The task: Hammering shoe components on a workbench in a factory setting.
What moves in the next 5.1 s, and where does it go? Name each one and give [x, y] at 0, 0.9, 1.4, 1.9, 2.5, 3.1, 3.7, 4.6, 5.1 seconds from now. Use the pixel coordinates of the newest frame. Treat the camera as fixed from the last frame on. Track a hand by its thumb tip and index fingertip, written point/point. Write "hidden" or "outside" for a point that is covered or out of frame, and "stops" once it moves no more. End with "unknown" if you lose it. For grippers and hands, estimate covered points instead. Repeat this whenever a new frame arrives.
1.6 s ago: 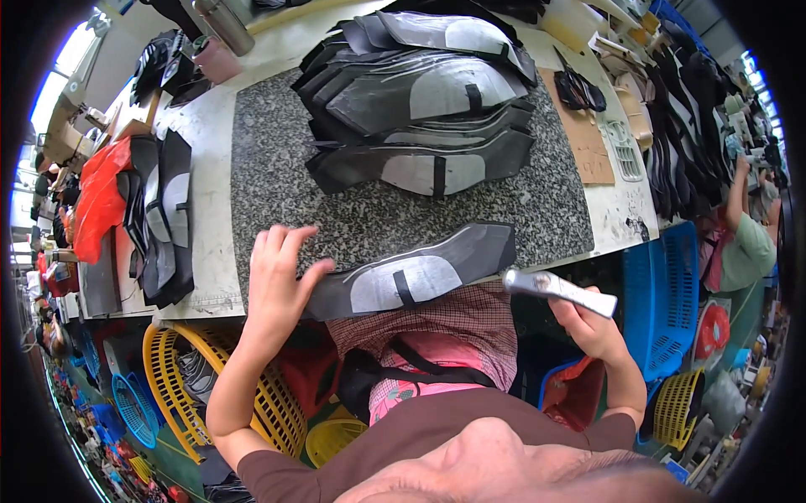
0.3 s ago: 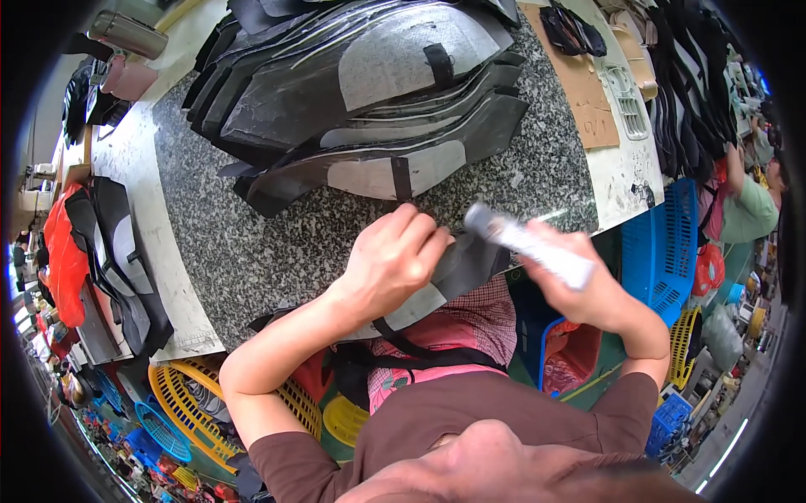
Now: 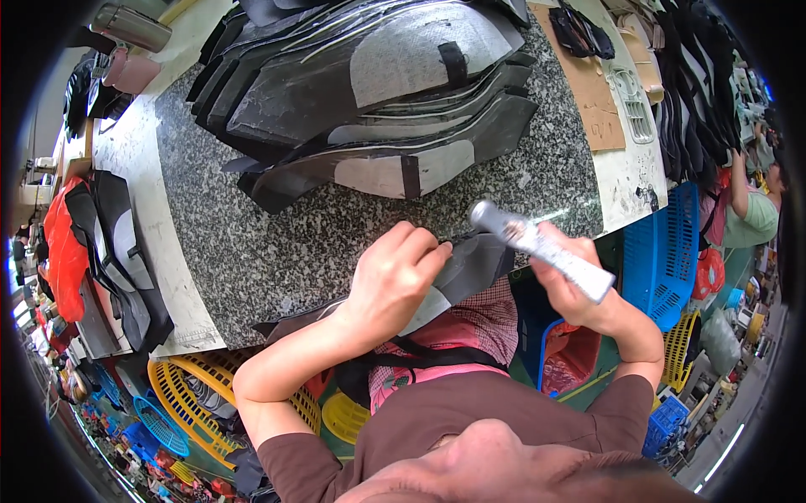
metal hammer with wooden handle: [535, 245] [512, 255] [514, 247] [483, 276] [569, 219] [561, 248] [542, 235] [486, 264] [485, 292]
black shoe panel with grey patch: [428, 299] [452, 283] [433, 304] [409, 316] [445, 292] [483, 266] [470, 276] [465, 285] [449, 297]
left hand: [432, 265]/[444, 249] [424, 285]/[438, 258] [417, 290]/[429, 268] [414, 291]/[412, 277] [440, 263]/[443, 256] [446, 271]/[463, 243] [427, 282]/[438, 262] [398, 299]/[406, 276] [386, 311]/[395, 293]
right hand: [522, 272]/[525, 257] [506, 277]/[516, 262] [510, 271]/[508, 254] [490, 292]/[495, 275] [544, 247]/[544, 233] [546, 267]/[550, 256] [531, 260]/[537, 252] [489, 297]/[483, 274] [475, 313]/[471, 298]

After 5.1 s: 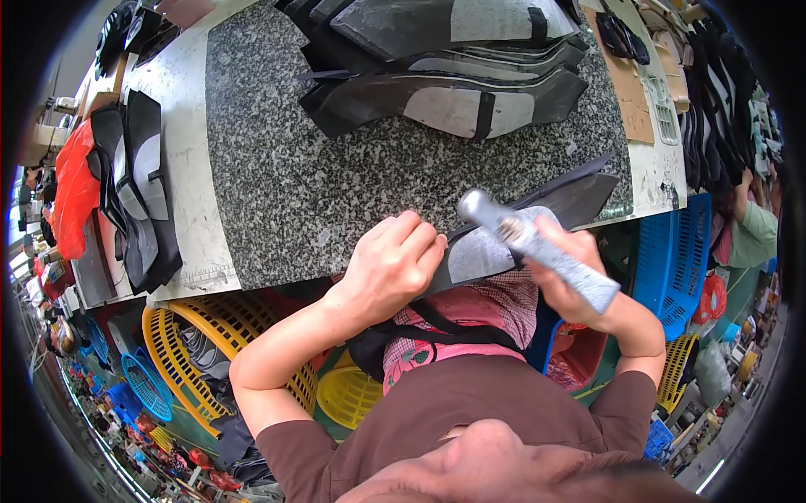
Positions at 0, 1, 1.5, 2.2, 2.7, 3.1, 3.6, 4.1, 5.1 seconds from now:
metal hammer with wooden handle: [531, 245] [535, 240] [535, 238] [537, 243] [558, 231] [527, 246] [512, 241] [510, 240] [639, 156]
black shoe panel with grey patch: [494, 249] [559, 209] [554, 211] [561, 215] [546, 226] [554, 216] [550, 210] [543, 212] [553, 216]
left hand: [427, 258]/[440, 239] [475, 254]/[481, 232] [465, 224]/[476, 212] [467, 242]/[485, 223] [450, 252]/[473, 230] [445, 247]/[464, 226] [436, 247]/[439, 231] [441, 255]/[444, 237] [463, 230]/[484, 191]
right hand: [520, 267]/[517, 250] [541, 250]/[552, 238] [540, 248]/[551, 238] [547, 256]/[554, 241] [549, 259]/[552, 238] [532, 262]/[536, 243] [517, 266]/[514, 252] [514, 262]/[517, 246] [628, 213]/[609, 208]

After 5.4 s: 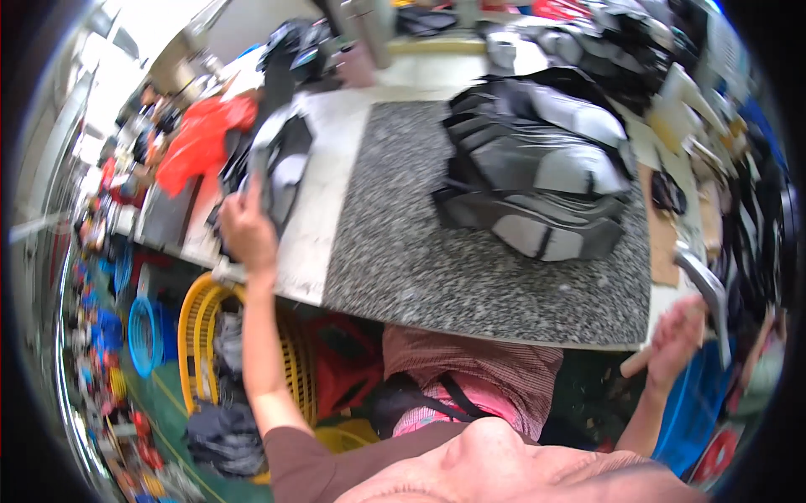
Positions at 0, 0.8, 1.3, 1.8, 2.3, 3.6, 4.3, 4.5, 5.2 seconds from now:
metal hammer with wooden handle: [705, 292] [619, 178] [618, 174] [637, 226] [541, 191] [618, 326] [608, 332] [604, 331] [581, 343]
black shoe panel with grey patch: [268, 126] [280, 173] stops
black shoe panel with grey patch: hidden [603, 127] [622, 115] [568, 142] [604, 67] [494, 335] [497, 342] [495, 342] [509, 350]
left hand: [253, 211]/[255, 180] [598, 132]/[584, 100] [656, 99]/[619, 100] [559, 120]/[541, 143] [603, 32]/[600, 59] [543, 323]/[557, 280] [534, 320]/[553, 313] [532, 320]/[547, 312] [525, 328]/[541, 314]
right hand: [701, 308]/[676, 317] [612, 186]/[597, 200] [612, 183]/[599, 189] [632, 234]/[614, 242] [544, 202]/[561, 200] [611, 336]/[598, 342] [598, 343]/[601, 342] [595, 343]/[600, 342] [578, 354]/[587, 344]

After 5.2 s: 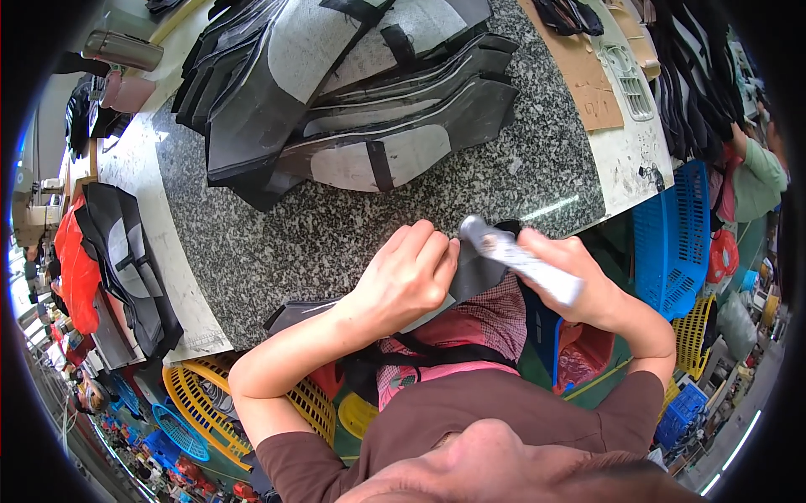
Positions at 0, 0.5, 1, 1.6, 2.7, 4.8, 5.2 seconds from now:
metal hammer with wooden handle: [516, 258] [528, 240] [505, 270] [519, 250] [538, 233] [483, 260] [527, 212]
black shoe panel with grey patch: [428, 306] [437, 305] [437, 311] [433, 309] [438, 296] [453, 284] [490, 248]
left hand: [435, 268]/[447, 243] [432, 275]/[446, 254] [426, 287]/[440, 263] [419, 293]/[435, 270] [421, 275]/[436, 254] [417, 290]/[416, 281] [452, 253]/[451, 244]
right hand: [518, 274]/[525, 256] [518, 261]/[522, 247] [505, 282]/[512, 268] [512, 277]/[511, 258] [524, 256]/[527, 244] [500, 275]/[493, 260] [524, 234]/[516, 223]

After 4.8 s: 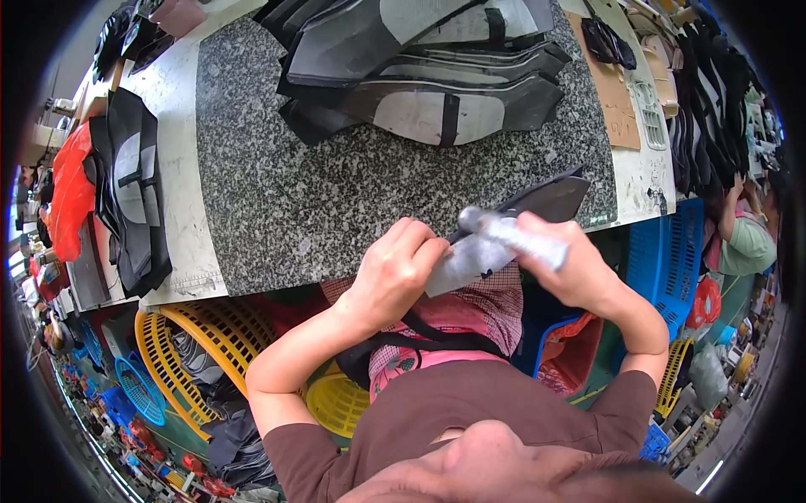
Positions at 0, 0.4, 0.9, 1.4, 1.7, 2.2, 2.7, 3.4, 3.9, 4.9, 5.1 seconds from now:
metal hammer with wooden handle: [510, 235] [554, 199] [568, 215] [518, 243] [511, 256] [511, 262] [516, 235] [495, 258] [485, 264] [722, 207] [653, 140]
black shoe panel with grey patch: [476, 255] [514, 228] [520, 224] [526, 221] [527, 225] [522, 227] [522, 218] [532, 210] [530, 212] [112, 84] [110, 212]
left hand: [439, 257]/[442, 247] [478, 227]/[479, 218] [468, 246]/[479, 223] [446, 252]/[454, 238] [437, 267]/[451, 242] [425, 268]/[437, 253] [423, 259]/[433, 243] [434, 254]/[430, 248] [430, 269]/[429, 249] [143, 225]/[111, 200] [134, 245]/[119, 229]
right hand: [524, 251]/[519, 236] [548, 218]/[542, 208] [545, 241]/[547, 228] [524, 259]/[522, 244] [520, 274]/[517, 254] [502, 280]/[509, 265] [518, 262]/[513, 246] [508, 272]/[510, 256] [496, 270]/[496, 254] [717, 212]/[687, 216] [661, 162]/[636, 181]

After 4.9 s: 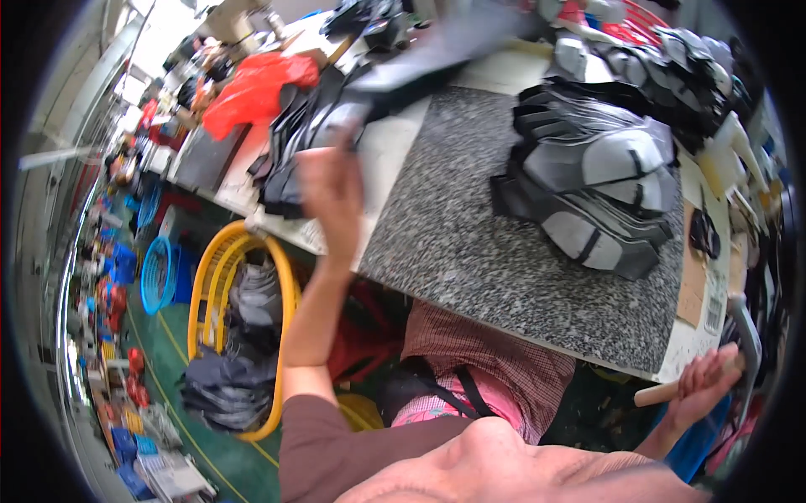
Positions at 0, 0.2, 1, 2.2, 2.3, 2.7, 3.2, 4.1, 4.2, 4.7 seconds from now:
metal hammer with wooden handle: [737, 358] [702, 306] [661, 210] [630, 346] [598, 351] [607, 346] [591, 357] [621, 340] [605, 352] [593, 340]
black shoe panel with grey patch: [409, 69] [291, 141] [328, 137] stops
black shoe panel with grey patch: [611, 156] [611, 156] [657, 124] [495, 350] [495, 350] [496, 351] [505, 362] [511, 362] [514, 365] [507, 359]
left hand: [358, 172]/[361, 136] [291, 180]/[290, 159] [659, 113]/[659, 79] [560, 326]/[573, 320] [556, 328]/[570, 319] [559, 325]/[568, 318] [545, 329]/[567, 321] [540, 333]/[553, 328] [536, 335]/[553, 328] [528, 333]/[537, 329]
right hand: [732, 362]/[709, 365] [703, 323]/[682, 336] [654, 217]/[643, 235] [616, 357]/[616, 354] [605, 366]/[609, 359] [603, 364]/[608, 361] [590, 368]/[598, 358] [607, 353]/[612, 350] [598, 359]/[603, 350] [592, 360]/[595, 347]

